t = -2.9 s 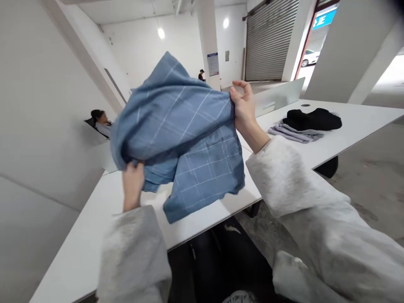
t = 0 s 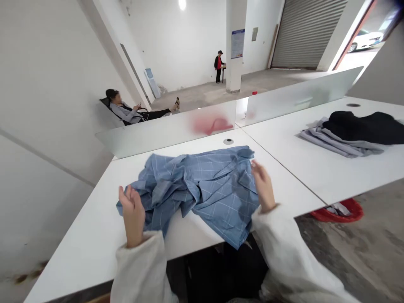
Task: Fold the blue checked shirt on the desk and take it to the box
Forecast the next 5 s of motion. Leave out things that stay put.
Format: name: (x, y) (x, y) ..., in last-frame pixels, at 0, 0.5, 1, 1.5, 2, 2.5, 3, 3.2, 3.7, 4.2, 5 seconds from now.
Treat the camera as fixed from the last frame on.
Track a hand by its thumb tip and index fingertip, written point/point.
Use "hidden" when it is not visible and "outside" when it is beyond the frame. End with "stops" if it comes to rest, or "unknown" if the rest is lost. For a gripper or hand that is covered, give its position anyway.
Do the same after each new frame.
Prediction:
blue checked shirt: (196, 187) (194, 180) (202, 176) (201, 178) (202, 179) (203, 186) (208, 201) (208, 201) (199, 200) (196, 202) (189, 211)
left hand: (138, 189)/(124, 184) (174, 207)/(173, 198) (145, 206)/(146, 201) (148, 207)/(148, 203) (145, 206)/(149, 203) (146, 218)/(145, 210) (201, 249)/(200, 228) (198, 250)/(201, 228) (158, 228)/(163, 215) (148, 226)/(154, 219) (153, 221)/(152, 222)

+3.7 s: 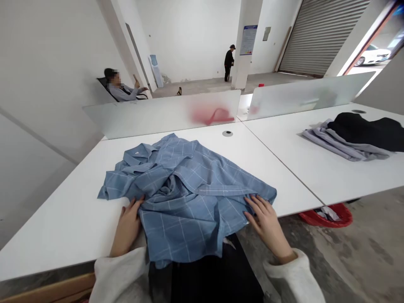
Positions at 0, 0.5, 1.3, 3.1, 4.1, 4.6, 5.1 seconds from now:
blue checked shirt: (188, 189) (185, 190) (176, 199) (182, 197) (196, 188) (207, 178) (194, 183)
left hand: (139, 215)/(147, 202) (128, 212)/(137, 205) (134, 206)/(133, 207) (121, 192)/(119, 187) (180, 166)/(178, 159) (187, 152)/(188, 150) unknown
right hand: (247, 213)/(246, 199) (252, 206)/(253, 192) (229, 231)/(219, 226) (229, 208)/(225, 195) (256, 200)/(251, 190) (247, 206)/(243, 193) (258, 207)/(248, 195)

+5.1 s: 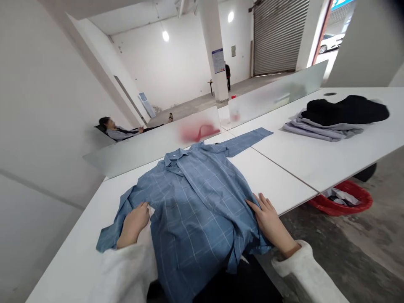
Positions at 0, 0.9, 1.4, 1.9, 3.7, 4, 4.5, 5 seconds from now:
right hand: (259, 211)/(246, 201) (209, 196)/(207, 189) (276, 230)/(263, 208) (286, 228)/(290, 228) (213, 237)/(204, 216) (220, 250)/(206, 225) (176, 160)/(174, 159) (177, 157)/(177, 157)

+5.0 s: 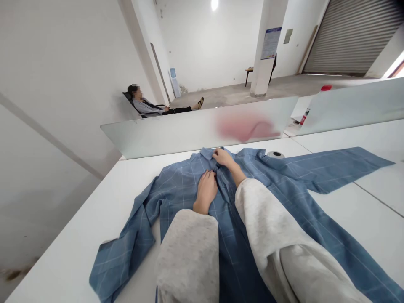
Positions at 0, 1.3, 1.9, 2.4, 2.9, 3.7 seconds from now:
blue checked shirt: (229, 223) (237, 222) (233, 222) (232, 222) (233, 216) (236, 212)
left hand: (212, 177)/(217, 175) (226, 180)/(221, 170) (220, 175)/(220, 169) (227, 179)/(222, 170) stops
right hand: (215, 155)/(214, 155) (234, 143)/(226, 142) (221, 158)/(220, 158) (220, 157)/(219, 156) (226, 153)/(220, 152) (219, 160)/(216, 153)

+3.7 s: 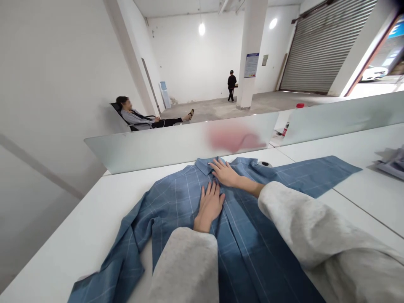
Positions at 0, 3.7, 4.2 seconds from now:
blue checked shirt: (232, 227) (220, 233) (243, 255)
right hand: (213, 173)/(210, 165) outside outside

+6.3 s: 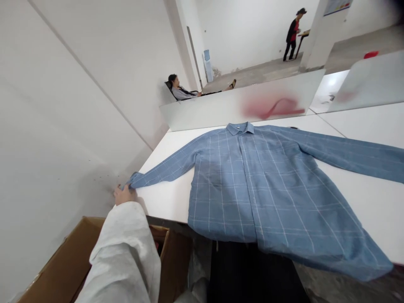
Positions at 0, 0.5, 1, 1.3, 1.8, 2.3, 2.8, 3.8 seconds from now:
blue checked shirt: hidden (249, 181) (266, 186) (253, 184) (253, 183) (246, 184) (243, 179) (252, 179)

